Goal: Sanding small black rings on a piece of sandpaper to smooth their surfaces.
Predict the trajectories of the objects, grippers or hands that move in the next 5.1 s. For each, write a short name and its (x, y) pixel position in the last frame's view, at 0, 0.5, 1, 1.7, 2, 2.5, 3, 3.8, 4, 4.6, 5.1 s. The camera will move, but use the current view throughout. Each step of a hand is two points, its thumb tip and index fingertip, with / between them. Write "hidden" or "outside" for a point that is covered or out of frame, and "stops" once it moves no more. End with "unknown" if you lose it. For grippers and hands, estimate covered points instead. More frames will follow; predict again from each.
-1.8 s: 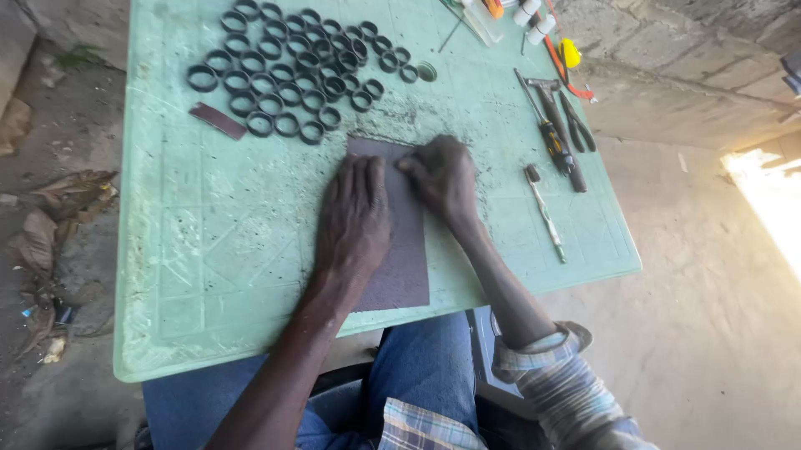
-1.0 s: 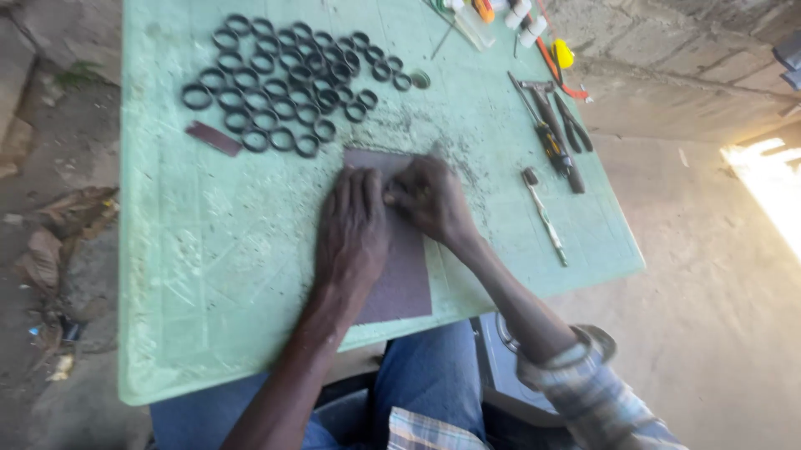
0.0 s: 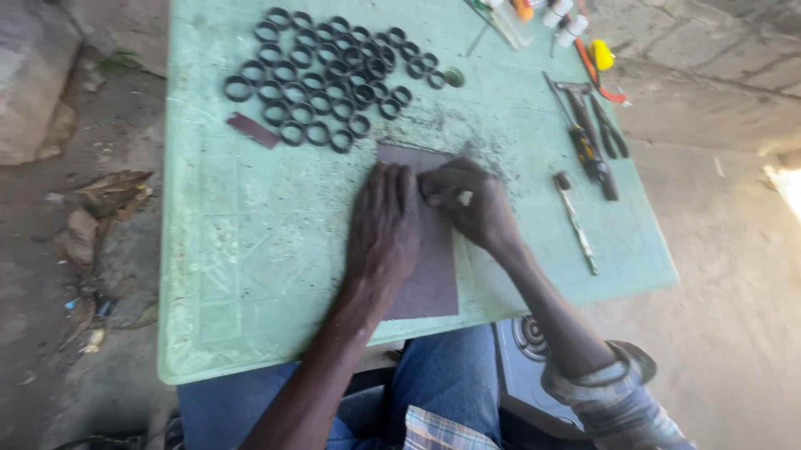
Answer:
small black ring: (431, 191) (428, 179) (429, 178) (432, 151) (435, 186) (422, 148) (429, 172) (431, 177) (432, 179) (429, 166) (428, 169)
right hand: (432, 199)/(424, 177) (429, 186)/(434, 166) (431, 182)/(439, 164) (439, 165)/(437, 144) (438, 194)/(435, 174) (419, 158)/(438, 156) (415, 174)/(445, 173) (430, 179)/(436, 164) (425, 176)/(440, 170) (436, 163)/(429, 154) (428, 169)/(436, 159)

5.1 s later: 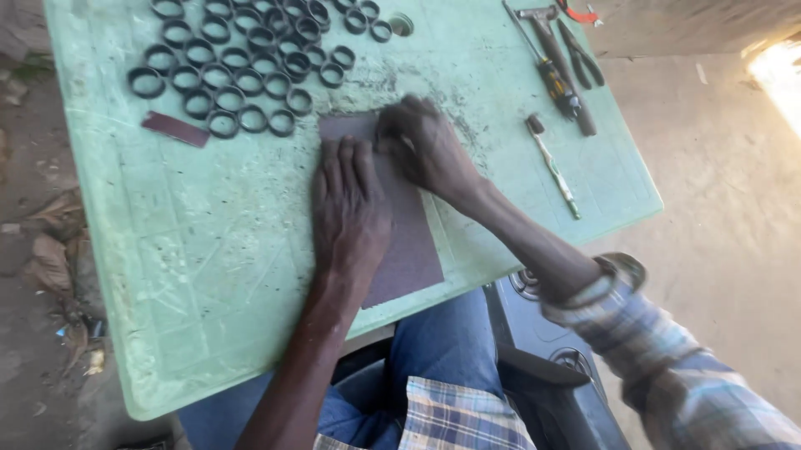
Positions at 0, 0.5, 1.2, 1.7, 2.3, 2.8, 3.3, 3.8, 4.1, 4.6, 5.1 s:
small black ring: (387, 138) hidden hidden hidden (392, 158) hidden hidden hidden hidden (405, 140) (398, 141)
left hand: (376, 187)/(358, 138) (382, 190)/(364, 138) (383, 207)/(359, 139) (376, 193)/(358, 137) (379, 189)/(357, 142) (379, 190)/(361, 140) (379, 199)/(355, 146) (367, 189)/(356, 143) (376, 188)/(358, 140) stops
right hand: (387, 137)/(395, 124) (385, 137)/(404, 132) (376, 146)/(404, 141) (372, 137)/(409, 132) (395, 165)/(393, 142) (373, 128)/(399, 124) (378, 133)/(394, 122) (375, 139)/(390, 126) (394, 116)/(398, 111) (422, 132)/(416, 110) (384, 123)/(392, 119)

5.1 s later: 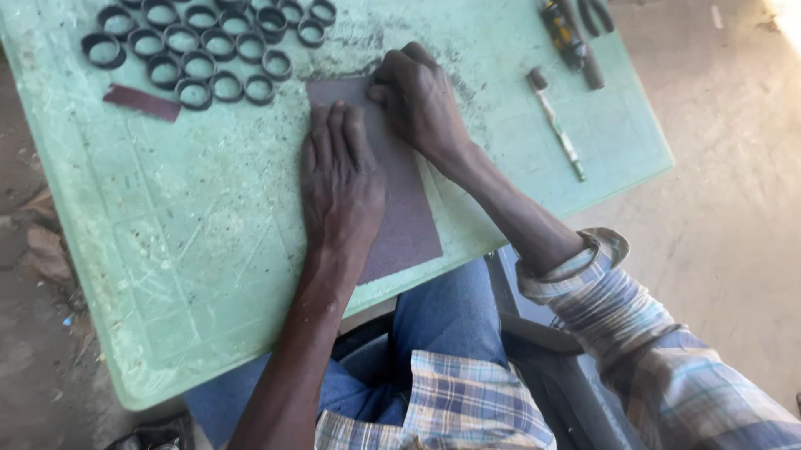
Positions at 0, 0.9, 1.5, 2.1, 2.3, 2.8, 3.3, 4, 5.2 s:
left hand: (370, 159)/(349, 106) (365, 161)/(340, 101) (375, 154)/(350, 104) (367, 160)/(338, 104) (367, 153)/(341, 103) (369, 158)/(340, 103) (372, 160)/(341, 98) (361, 156)/(332, 93) (365, 152)/(341, 90)
right hand: (376, 87)/(384, 81) (386, 113)/(380, 105) (425, 102)/(381, 78) (343, 72)/(350, 16) (345, 28)/outside (337, 24)/outside (335, 33)/outside (335, 47)/outside (343, 62)/(365, 2)

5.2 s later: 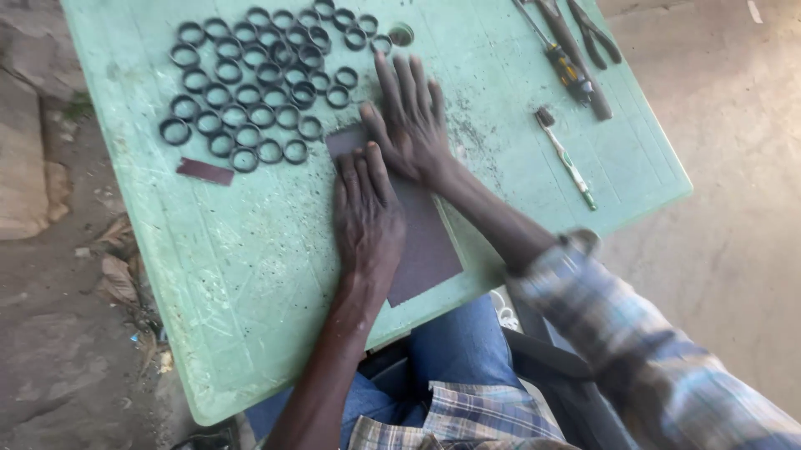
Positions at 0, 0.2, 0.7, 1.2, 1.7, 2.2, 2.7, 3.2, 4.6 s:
small black ring: hidden hidden hidden hidden hidden (491, 156) (494, 172) (474, 132) (483, 131)
left hand: (390, 194)/(366, 145) (391, 191)/(372, 145) (390, 190)/(369, 146) (394, 190)/(373, 148) (401, 206)/(379, 156) (418, 195)/(413, 161) (504, 194)/(504, 184) (466, 149)/(473, 139) (476, 149)/(480, 137)
right hand: (368, 115)/(385, 60) (375, 124)/(389, 68) (382, 136)/(394, 81) (385, 143)/(396, 90) (470, 53)/(460, 10) (506, 84)/(439, 59) (548, 76)/(456, 64) (495, 153)/(463, 125) (504, 137)/(475, 115)

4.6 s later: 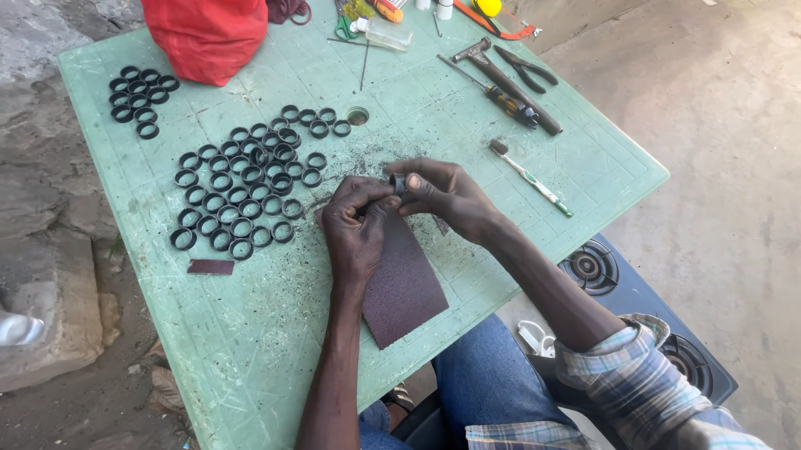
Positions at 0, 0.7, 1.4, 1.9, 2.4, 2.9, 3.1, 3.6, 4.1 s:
small black ring: (399, 184) (403, 184) (390, 188) (380, 190) (377, 190) (387, 196) (393, 197) (396, 206) (393, 205)
small metal blade: (441, 224) (441, 224) (441, 224) (428, 210) (415, 195) (410, 204) (402, 213) (398, 213) (394, 213)
left hand: (397, 200)/(395, 190) (390, 194)/(386, 189) (398, 199)/(380, 175) (388, 203)/(375, 178) (377, 202)/(364, 180) (391, 212)/(379, 189) (396, 215)/(391, 196) (400, 219)/(396, 190) (398, 217)/(393, 190)
right hand: (414, 184)/(393, 172) (409, 199)/(400, 169) (426, 185)/(419, 170) (439, 197)/(441, 215) (431, 193)/(427, 197) (423, 198)/(415, 208) (412, 208)/(408, 218) (405, 210)/(410, 216) (404, 209)/(409, 217)

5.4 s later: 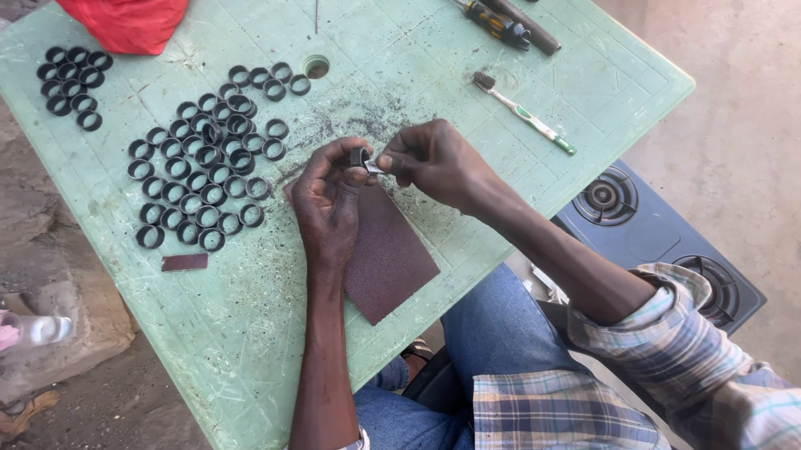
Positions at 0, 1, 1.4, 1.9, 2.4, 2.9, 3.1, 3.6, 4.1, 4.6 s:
small black ring: (359, 157) (364, 163) (353, 154) (363, 159) (364, 159) (365, 158) (366, 158) (365, 164) (365, 165) (370, 170)
small metal blade: (374, 167) (372, 163) (372, 161) (374, 160) (374, 165) (376, 161) (376, 169) (375, 169) (375, 169) (395, 117)
left hand: (366, 166)/(362, 143) (341, 153)/(375, 170) (358, 160)/(354, 137) (371, 167)/(368, 144) (367, 162)/(370, 147) (368, 162)/(368, 140) (372, 168)/(367, 142) (350, 160)/(378, 166) (358, 158)/(370, 150) (353, 158)/(376, 159)
right hand: (381, 162)/(389, 172) (381, 148)/(385, 153) (377, 157)/(383, 164) (380, 155)/(389, 159) (381, 159)/(391, 165) (381, 156)/(389, 163) (382, 161)/(387, 169) (383, 148)/(388, 153) (380, 164)/(391, 173) (408, 119)/(412, 125)

